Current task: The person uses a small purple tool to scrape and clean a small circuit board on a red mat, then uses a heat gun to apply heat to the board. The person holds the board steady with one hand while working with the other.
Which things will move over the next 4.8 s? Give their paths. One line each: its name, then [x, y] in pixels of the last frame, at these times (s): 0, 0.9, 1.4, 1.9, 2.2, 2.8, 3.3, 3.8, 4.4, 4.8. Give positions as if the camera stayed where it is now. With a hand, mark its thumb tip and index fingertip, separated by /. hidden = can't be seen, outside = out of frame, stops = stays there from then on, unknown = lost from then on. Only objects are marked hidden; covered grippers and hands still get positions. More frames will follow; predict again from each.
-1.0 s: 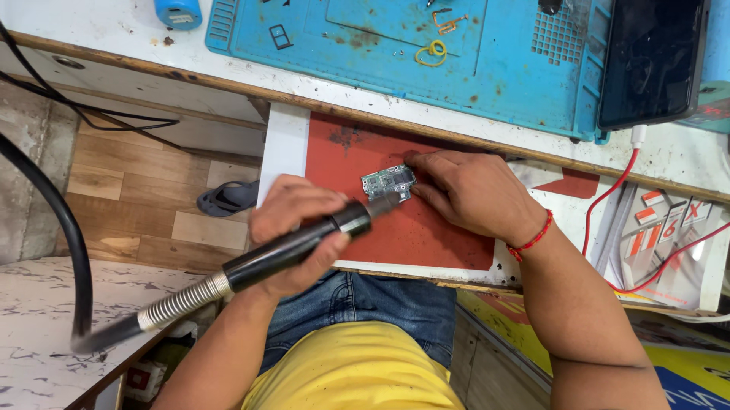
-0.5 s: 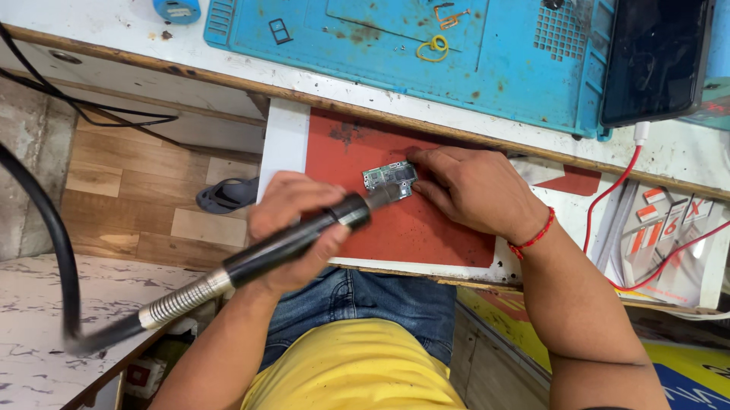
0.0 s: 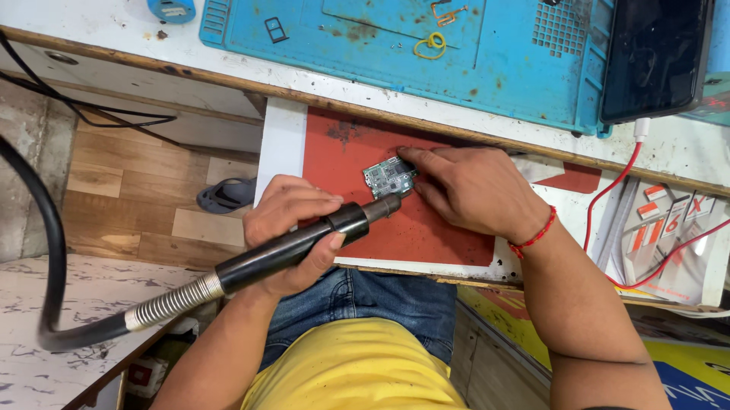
black heat gun with hose: [274, 255] [277, 255] [279, 252] [278, 252] [273, 245] [271, 249] [260, 245] [264, 248] [258, 245] [276, 251]
left hand: [341, 236]/[332, 205] [343, 236]/[333, 203] [347, 230]/[333, 198] [345, 225]/[330, 197] [340, 217]/[323, 189] [335, 213]/[317, 190] [320, 203]/[304, 180] [331, 220]/[322, 197] [319, 206]/[306, 184] [340, 228]/[329, 199]
right hand: [421, 185]/[409, 150] [423, 186]/[417, 154] [418, 188]/[412, 158] [416, 191]/[413, 160] [416, 191]/[412, 162] [412, 191]/[420, 165] [424, 185]/[425, 160] [421, 197]/[411, 156] [419, 197]/[408, 156] [416, 200]/[403, 159]

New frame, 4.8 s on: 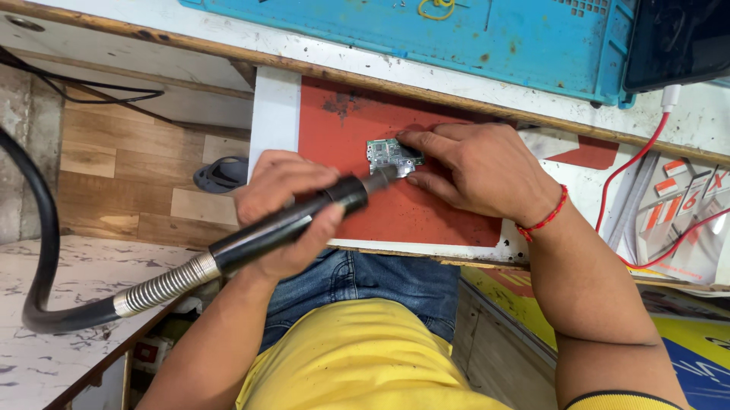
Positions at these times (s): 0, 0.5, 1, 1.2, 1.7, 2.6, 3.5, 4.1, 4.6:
black heat gun with hose: [271, 232] [264, 226] [272, 238] [270, 237] [272, 231] [270, 235] [258, 227] [265, 238] [256, 228]
small green circuit board: [394, 156] [393, 172] [389, 166] [389, 165] [388, 165] [390, 156] [393, 156] [396, 152] [396, 149]
left hand: [339, 208]/[327, 177] [334, 193]/[322, 168] [345, 226]/[338, 192] [340, 220]/[333, 186] [343, 204]/[329, 175] [341, 213]/[329, 180] [326, 192]/[311, 166] [337, 212]/[326, 183] [327, 198]/[313, 175]
right hand: [420, 179]/[407, 135] [427, 170]/[411, 140] [426, 167]/[414, 139] [424, 168]/[415, 139] [422, 171]/[414, 140] [421, 168]/[411, 133] [423, 166]/[415, 134] [427, 161]/[420, 128] [425, 159]/[418, 127]

